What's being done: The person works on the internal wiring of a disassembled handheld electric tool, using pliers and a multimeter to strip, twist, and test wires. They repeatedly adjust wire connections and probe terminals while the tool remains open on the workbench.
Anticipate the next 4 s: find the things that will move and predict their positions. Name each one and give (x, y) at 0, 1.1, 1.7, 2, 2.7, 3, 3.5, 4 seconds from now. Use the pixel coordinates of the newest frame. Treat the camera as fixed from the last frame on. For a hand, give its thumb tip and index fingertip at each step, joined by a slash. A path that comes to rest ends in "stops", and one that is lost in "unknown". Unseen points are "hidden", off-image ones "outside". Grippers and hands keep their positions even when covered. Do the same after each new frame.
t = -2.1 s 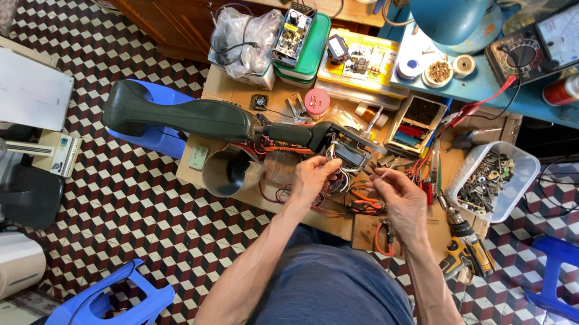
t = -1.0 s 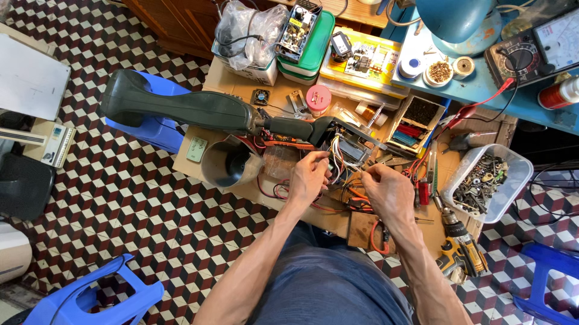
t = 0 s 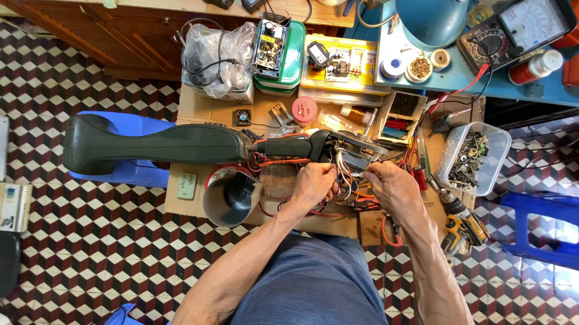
left hand: (336, 167)/(341, 176) (334, 173)/(342, 174) (331, 168)/(334, 169) (330, 166)/(331, 166) (331, 168)/(328, 166) (329, 164)/(328, 164) (327, 168)/(323, 169) (338, 184)/(338, 177)

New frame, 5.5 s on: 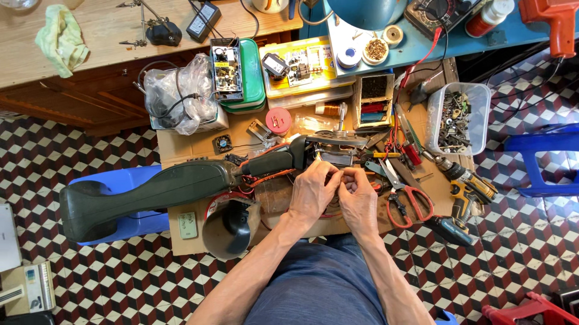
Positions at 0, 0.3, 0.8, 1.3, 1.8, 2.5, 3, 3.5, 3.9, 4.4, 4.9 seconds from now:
left hand: (340, 172)/(333, 171) (337, 173)/(336, 167) (331, 188)/(331, 177) (334, 185)/(333, 175) (333, 184)/(335, 174) (334, 179)/(336, 170) (334, 175)/(335, 170) (332, 177)/(335, 163) (332, 173)/(333, 154) stops

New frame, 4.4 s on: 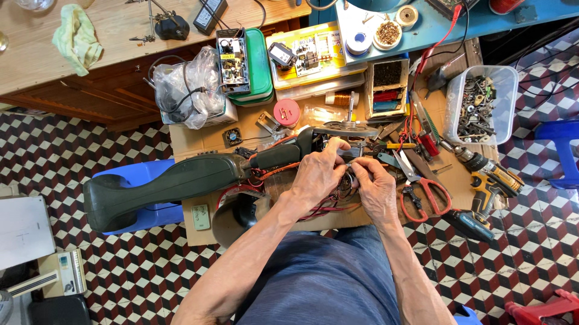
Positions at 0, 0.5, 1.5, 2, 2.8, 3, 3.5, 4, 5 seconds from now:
short white wire piece: (349, 164) (349, 165) (347, 164) (347, 165) (348, 163) (348, 162) (359, 167) (337, 189) (347, 223)
tool's bundle of white and coloured wires: (346, 175) (345, 175) (340, 171) (341, 171) (342, 172) (342, 172) (340, 165) stops
left hand: (344, 165)/(343, 147) (345, 165)/(344, 147) (344, 172)/(344, 156) (342, 171)/(346, 155) (345, 167)/(346, 156) (345, 162)/(343, 149) (334, 163)/(333, 152) (295, 177)/(288, 169) (329, 221)/(322, 208)
right hand: (355, 166)/(352, 163) (354, 166)/(352, 162) (351, 169)/(350, 164) (351, 169)/(351, 164) (351, 167)/(354, 163) (351, 166)/(354, 162) (363, 172)/(365, 168) (346, 190)/(340, 185) (370, 223)/(358, 222)

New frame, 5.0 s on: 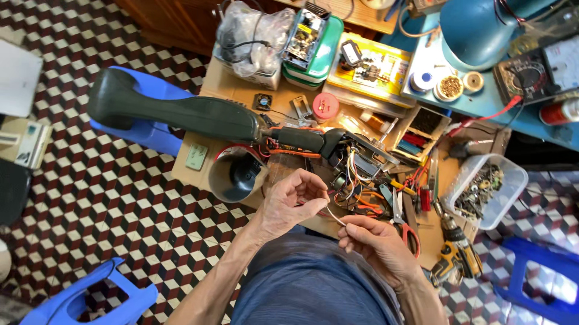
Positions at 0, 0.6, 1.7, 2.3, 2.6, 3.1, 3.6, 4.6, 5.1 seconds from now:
short white wire piece: (335, 216) (402, 205) (387, 183) (379, 181) (373, 178) (384, 179) (369, 186) (376, 177) (365, 176)
tool's bundle of white and coloured wires: (350, 168) (355, 169) (346, 158) (341, 160) (341, 160) (346, 157) (342, 156) (344, 157) (344, 161)
left hand: (323, 204)/(322, 190) (368, 194)/(351, 173) (354, 165)/(348, 167) (347, 173)/(341, 165) (347, 173)/(343, 164) (352, 171)/(346, 163) (352, 169)/(344, 163) (347, 169)/(342, 161) (338, 165)/(335, 158)
right hand: (354, 227)/(343, 222) (408, 204)/(407, 198) (398, 193)/(401, 193) (389, 189)/(391, 189) (382, 184)/(382, 184) (396, 188)/(395, 189) (381, 196)/(378, 198) (384, 183)/(386, 184) (374, 178)/(371, 176)

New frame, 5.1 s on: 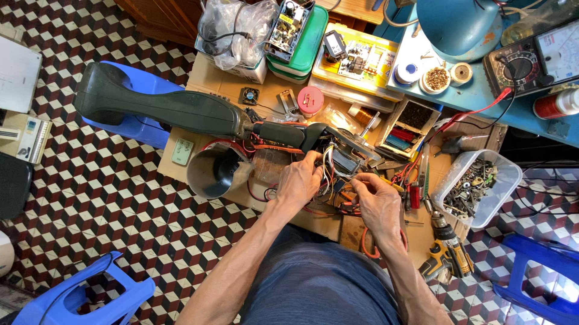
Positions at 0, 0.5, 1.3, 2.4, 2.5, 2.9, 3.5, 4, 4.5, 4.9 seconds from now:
short white wire piece: (346, 178) (347, 177) (336, 173) (335, 170) (336, 170) hidden hidden hidden (335, 162) (331, 166)
tool's bundle of white and coloured wires: (328, 162) (330, 164) (328, 166) (322, 165) (324, 166) hidden hidden hidden (319, 164) (317, 171)
left hand: (320, 166)/(318, 159) (321, 167)/(320, 163) (319, 178)/(314, 177) (316, 173)/(321, 170) (318, 169)/(322, 167) (326, 171)/(329, 163) (335, 163)/(335, 154) (337, 160)/(336, 153) (320, 163)/(332, 156) (321, 165)/(327, 160)
right hand: (355, 180)/(352, 178) (356, 180)/(351, 179) (339, 175)/(340, 171) (340, 178)/(341, 173) (340, 175)/(340, 171) (336, 175)/(339, 167) (335, 166)/(341, 163) (331, 163)/(338, 164) (331, 164)/(337, 163) (335, 169)/(338, 168)

